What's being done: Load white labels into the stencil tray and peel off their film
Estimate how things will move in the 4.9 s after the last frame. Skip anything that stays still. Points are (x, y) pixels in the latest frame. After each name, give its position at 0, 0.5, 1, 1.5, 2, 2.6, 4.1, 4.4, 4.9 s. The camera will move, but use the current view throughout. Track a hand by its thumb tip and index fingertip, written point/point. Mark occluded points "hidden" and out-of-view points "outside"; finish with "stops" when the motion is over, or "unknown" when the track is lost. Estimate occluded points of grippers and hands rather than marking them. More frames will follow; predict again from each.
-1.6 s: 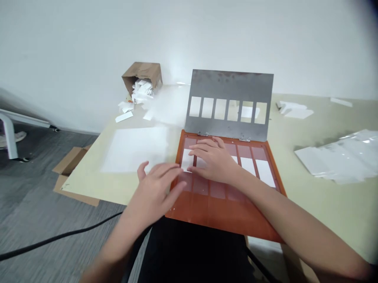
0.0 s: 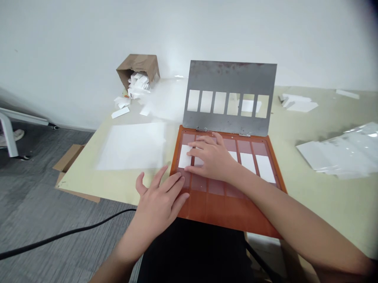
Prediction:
left hand: (184, 190)/(186, 181) (182, 187)/(186, 181) (183, 179)/(189, 166) (184, 163)/(186, 151) (185, 162)/(178, 143) (196, 188)/(189, 171) (205, 184)/(193, 164) stops
right hand: (186, 167)/(189, 158) (186, 165)/(189, 159) (190, 156)/(190, 161) (190, 158)/(191, 163) (191, 153)/(190, 158) (195, 152)/(191, 157) (192, 152)/(192, 155) (194, 149)/(190, 150) (194, 149)/(188, 143)

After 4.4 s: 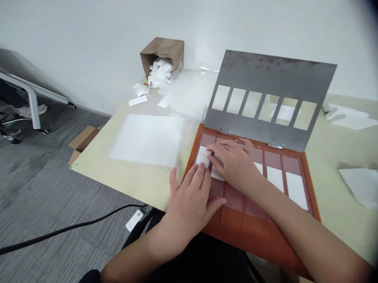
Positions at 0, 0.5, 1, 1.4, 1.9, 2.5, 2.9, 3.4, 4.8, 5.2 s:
right hand: (214, 153)/(208, 152) (214, 152)/(207, 144) (211, 154)/(208, 158) (213, 157)/(207, 166) (214, 159)/(208, 168) (215, 159)/(207, 166) (214, 159)/(205, 164) (214, 158)/(206, 165) (219, 161)/(198, 162) (224, 156)/(209, 161)

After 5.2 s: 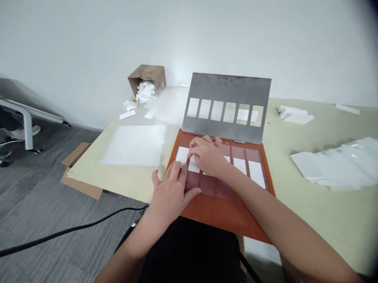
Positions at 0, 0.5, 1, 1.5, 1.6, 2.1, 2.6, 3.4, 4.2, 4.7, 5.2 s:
white label with clear film: (182, 156) (182, 155) (313, 163) (303, 159) hidden hidden hidden hidden hidden hidden hidden
left hand: (196, 185)/(188, 163) (195, 187)/(189, 163) (192, 187)/(193, 166) (188, 177)/(191, 168) (188, 178)/(191, 170) (190, 178)/(192, 176) (189, 178)/(191, 181) (188, 178)/(190, 182) (188, 167)/(185, 165) (193, 161)/(187, 156) (203, 185)/(199, 170)
right hand: (198, 153)/(188, 159) (186, 149)/(186, 147) (308, 148)/(307, 145) (278, 149)/(275, 148) (251, 151)/(248, 151) (196, 167)/(200, 155) (195, 166)/(201, 158) (195, 166)/(201, 159) (200, 159)/(202, 164) (196, 167)/(202, 163) (199, 160)/(203, 163)

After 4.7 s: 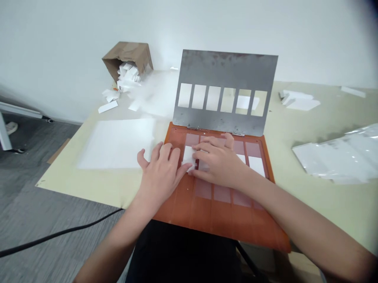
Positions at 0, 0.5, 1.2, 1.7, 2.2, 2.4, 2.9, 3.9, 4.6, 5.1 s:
left hand: (186, 162)/(179, 156) (198, 191)/(193, 172) (204, 193)/(192, 169) (211, 199)/(195, 172) (212, 198)/(195, 170) (214, 200)/(195, 170) (214, 200)/(195, 170) (212, 199)/(195, 169) (210, 197)/(195, 170) (209, 197)/(195, 170)
right hand: (190, 168)/(196, 162) (193, 159)/(198, 162) (197, 154)/(196, 161) (199, 154)/(196, 161) (195, 154)/(195, 158) (196, 153)/(196, 157) (200, 147)/(195, 142) (197, 157)/(192, 163) (200, 159)/(188, 159) (197, 160)/(188, 159)

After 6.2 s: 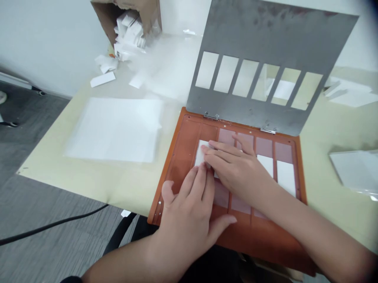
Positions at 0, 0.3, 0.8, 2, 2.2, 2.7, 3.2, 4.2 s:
white label with clear film: (203, 155) (203, 155) (204, 155) (205, 159) (204, 159) (234, 149) (357, 168) (363, 173)
left hand: (233, 211)/(212, 171) (229, 212)/(211, 170) (222, 209)/(211, 168) (216, 206)/(212, 174) (216, 206)/(211, 176) (215, 216)/(212, 185) (225, 225)/(219, 191) (235, 228)/(226, 201)
right hand: (216, 160)/(203, 160) (225, 164)/(206, 160) (226, 164)/(201, 159) (210, 154)/(209, 145) (209, 156)/(208, 148) (246, 146)/(239, 131) (371, 160)/(364, 145) (226, 175)/(229, 160)

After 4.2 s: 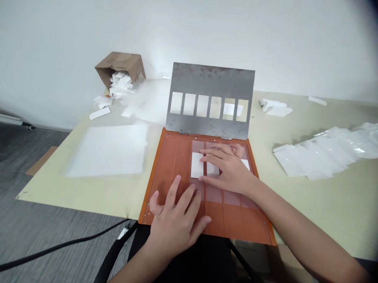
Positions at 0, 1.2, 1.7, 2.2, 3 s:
left hand: (208, 214)/(201, 194) (209, 213)/(201, 195) (207, 208)/(202, 182) (199, 190)/(202, 170) (205, 197)/(202, 176)
right hand: (200, 175)/(202, 163) (199, 175)/(202, 165) (204, 170)/(201, 165) (204, 178)/(202, 166) (207, 171)/(202, 166)

